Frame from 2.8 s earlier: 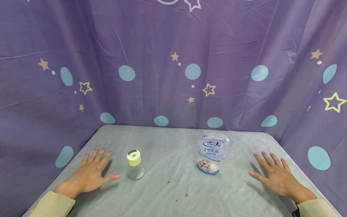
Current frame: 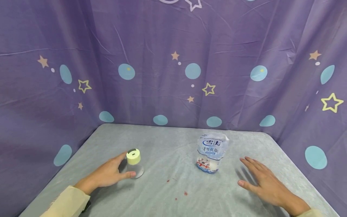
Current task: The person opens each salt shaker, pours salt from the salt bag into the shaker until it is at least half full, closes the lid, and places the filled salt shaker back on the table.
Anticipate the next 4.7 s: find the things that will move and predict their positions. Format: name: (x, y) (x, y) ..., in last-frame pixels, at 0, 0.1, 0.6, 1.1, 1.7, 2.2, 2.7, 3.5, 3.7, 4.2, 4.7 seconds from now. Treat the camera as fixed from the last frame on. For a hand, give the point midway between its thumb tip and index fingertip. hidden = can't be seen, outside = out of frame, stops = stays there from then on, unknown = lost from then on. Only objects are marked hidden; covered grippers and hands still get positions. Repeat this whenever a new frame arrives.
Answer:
clear glass salt shaker jar: (136, 169) (136, 169) (136, 169) (136, 170) (136, 170) (139, 171) (143, 173) (149, 177) (151, 177) (154, 180) (158, 181)
pale yellow-green shaker lid: (133, 156) (133, 156) (133, 156) (133, 157) (134, 156) (137, 158) (141, 160) (148, 163) (150, 163) (153, 165) (157, 168)
left hand: (128, 161) (128, 162) (130, 163) (131, 163) (133, 166) (136, 167) (140, 169) (147, 173) (149, 174) (152, 176) (156, 179)
right hand: (235, 170) (235, 170) (232, 172) (229, 173) (228, 173) (227, 174) (226, 176) (224, 177) (223, 178) (221, 179) (219, 180)

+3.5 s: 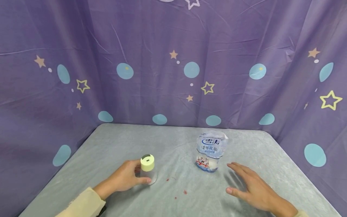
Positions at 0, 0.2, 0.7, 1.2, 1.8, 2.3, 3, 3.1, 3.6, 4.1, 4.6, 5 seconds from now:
clear glass salt shaker jar: (149, 176) (150, 177) (154, 179) (157, 181) (162, 183) (164, 184) (171, 187) (172, 187) (178, 189) (183, 191) (186, 192) (187, 193)
pale yellow-green shaker lid: (147, 162) (149, 163) (153, 165) (157, 167) (161, 168) (164, 170) (171, 172) (172, 173) (178, 175) (183, 177) (186, 178) (188, 178)
left hand: (147, 172) (148, 173) (152, 176) (156, 178) (159, 180) (163, 182) (167, 186) (169, 187) (175, 188) (180, 190) (184, 191) (184, 192)
right hand: (224, 176) (223, 176) (220, 177) (218, 178) (217, 179) (214, 178) (209, 178) (207, 178) (204, 179) (198, 179) (192, 179) (187, 180)

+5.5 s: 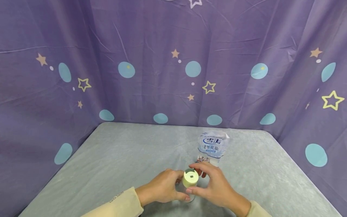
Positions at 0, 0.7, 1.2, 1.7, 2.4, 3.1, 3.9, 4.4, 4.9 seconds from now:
pale yellow-green shaker lid: (190, 178) (195, 178) (197, 179) stops
right hand: (184, 179) (187, 178) (189, 178) (191, 179) (191, 177) (192, 179) (193, 179) (191, 177) (192, 180)

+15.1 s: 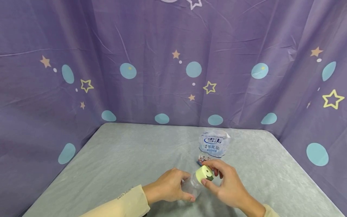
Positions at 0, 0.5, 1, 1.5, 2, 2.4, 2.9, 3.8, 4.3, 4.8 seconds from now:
pale yellow-green shaker lid: (204, 175) (208, 174) (213, 174) (217, 176) (220, 180) (223, 184) (228, 192) (229, 196) stops
left hand: (190, 193) (188, 193) (186, 194) (186, 193) (184, 193) (179, 190) (170, 186) (168, 177) (171, 171) (179, 161)
right hand: (197, 173) (200, 173) (205, 174) (210, 176) (212, 180) (214, 185) (220, 194) (219, 191) (220, 183) (220, 180)

